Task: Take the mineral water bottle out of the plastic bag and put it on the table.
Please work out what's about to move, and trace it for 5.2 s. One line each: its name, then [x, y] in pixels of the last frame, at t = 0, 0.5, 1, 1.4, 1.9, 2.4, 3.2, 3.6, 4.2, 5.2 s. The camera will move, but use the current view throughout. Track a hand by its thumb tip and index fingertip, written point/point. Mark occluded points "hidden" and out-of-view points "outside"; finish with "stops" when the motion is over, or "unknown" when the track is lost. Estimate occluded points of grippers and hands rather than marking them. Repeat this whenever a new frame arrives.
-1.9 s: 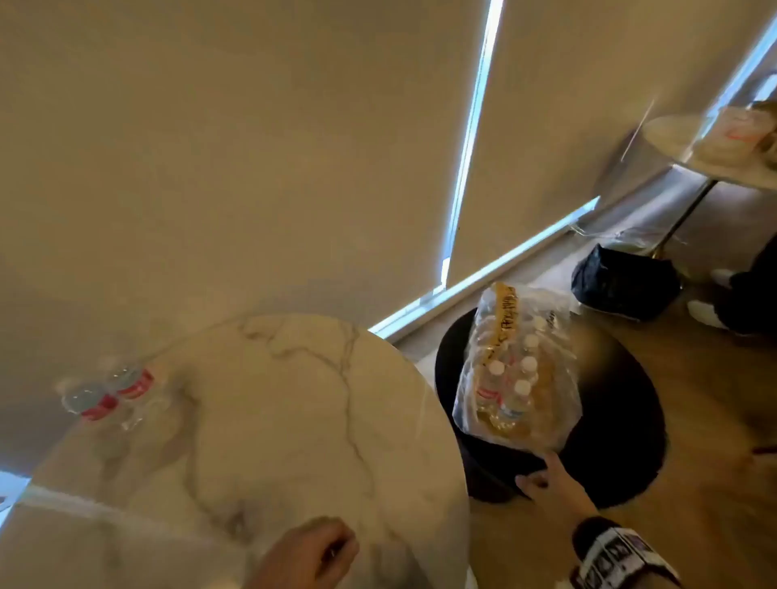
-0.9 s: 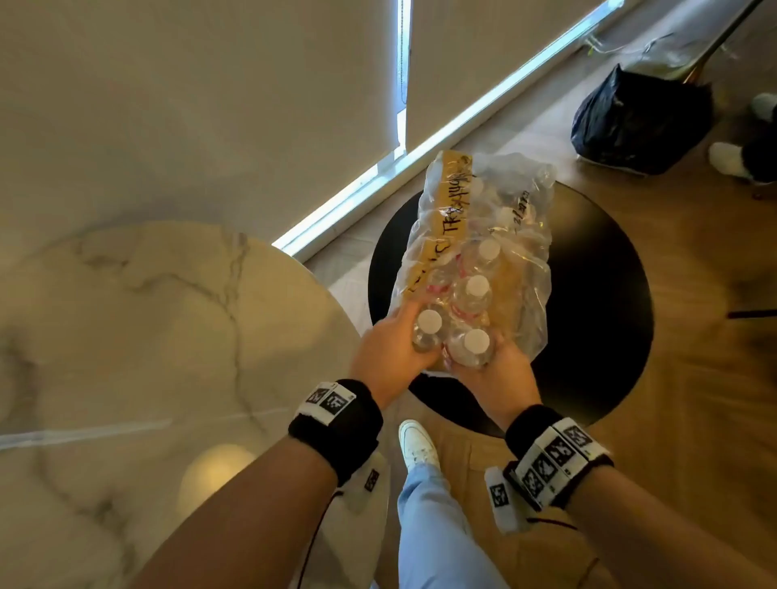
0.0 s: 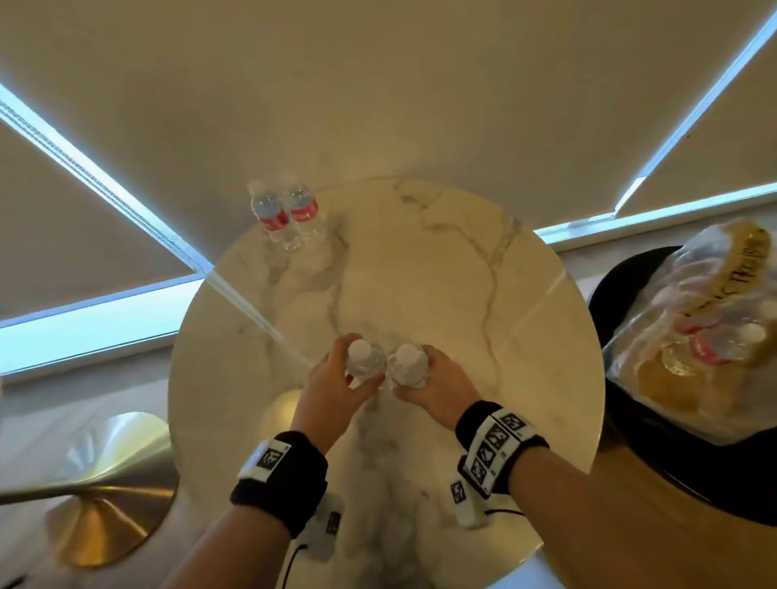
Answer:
small water bottle: hidden hidden [703, 314] [724, 314] [605, 387] [368, 423] [366, 410] stops
small water bottle: [721, 345] [721, 345] [725, 346] [736, 357] [655, 410] [413, 422] stops
small water bottle: hidden hidden hidden hidden hidden hidden hidden [718, 314] [749, 333] [392, 466]
small water bottle: [743, 320] [743, 320] [743, 320] [743, 320] [743, 320] [743, 320] [743, 320] [743, 340] outside [446, 456]
left hand: [385, 376]/[363, 342] [485, 436]/[470, 417] [704, 343]/[694, 316] [752, 326]/[746, 296] [626, 411]/[599, 355] [394, 436]/[368, 402] [693, 407]/[681, 401] [755, 305]/[737, 308] outside/[753, 305] [431, 496]/[393, 496]
right hand: [393, 393]/[410, 354] [636, 398]/[644, 397] [705, 345]/[725, 349] [717, 359]/[736, 352] [640, 438]/[645, 396] [398, 451]/[411, 411] [712, 347]/[725, 348] [729, 340]/[747, 326] [760, 385]/outside [468, 502]/[473, 424]

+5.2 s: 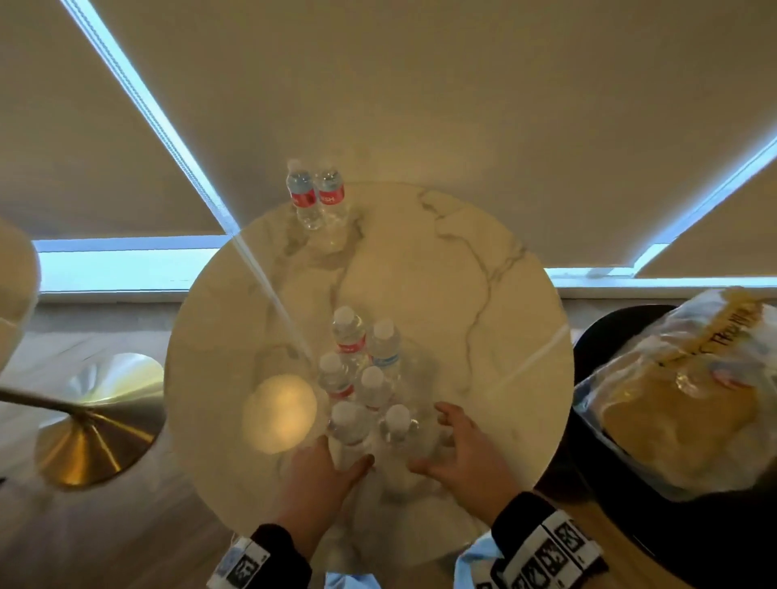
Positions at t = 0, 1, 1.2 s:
small water bottle: [719, 379] [685, 413] [692, 417]
right hand: [406, 467]/[431, 407] [712, 400]/[706, 407] [714, 403]/[707, 400]

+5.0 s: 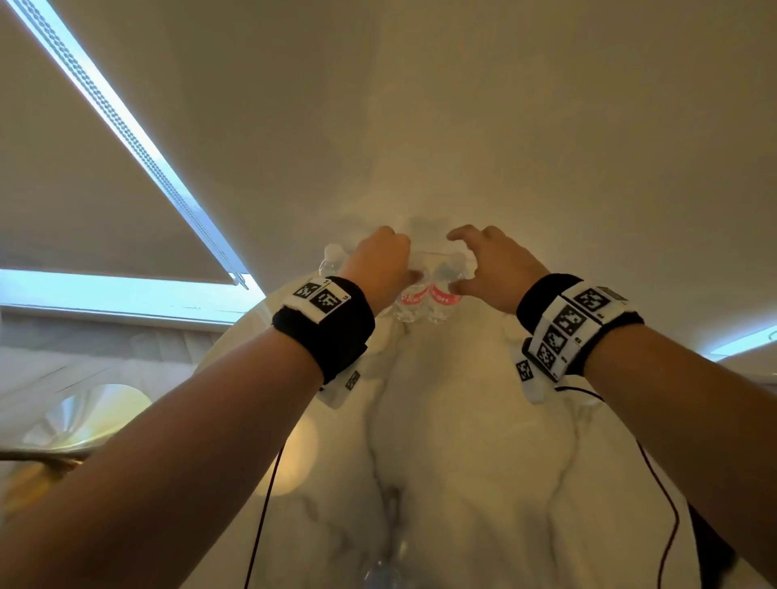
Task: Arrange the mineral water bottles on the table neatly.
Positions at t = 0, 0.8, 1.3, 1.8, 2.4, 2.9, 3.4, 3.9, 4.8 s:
small water bottle: hidden [378, 588] [331, 331] [331, 317] [328, 309] stops
small water bottle: hidden outside [375, 331] [361, 317] [368, 320] stops
small water bottle: outside outside hidden hidden outside [405, 557] [406, 337] [404, 332] [427, 347]
small water bottle: outside outside hidden hidden outside [457, 527] [444, 334] [442, 324] [442, 324]
small water bottle: hidden hidden hidden hidden hidden outside outside outside [589, 556]
left hand: [421, 273]/[400, 257] outside/[389, 554] [328, 318]/[328, 299] [330, 302]/[323, 283] outside [422, 552]/[425, 508] [419, 317]/[409, 308] [419, 329]/[406, 293] outside
right hand: [450, 289]/[450, 240] outside [378, 320]/[372, 305] [361, 315]/[348, 277] outside [451, 538]/[450, 503] [453, 328]/[441, 311] [458, 357]/[463, 308] outside

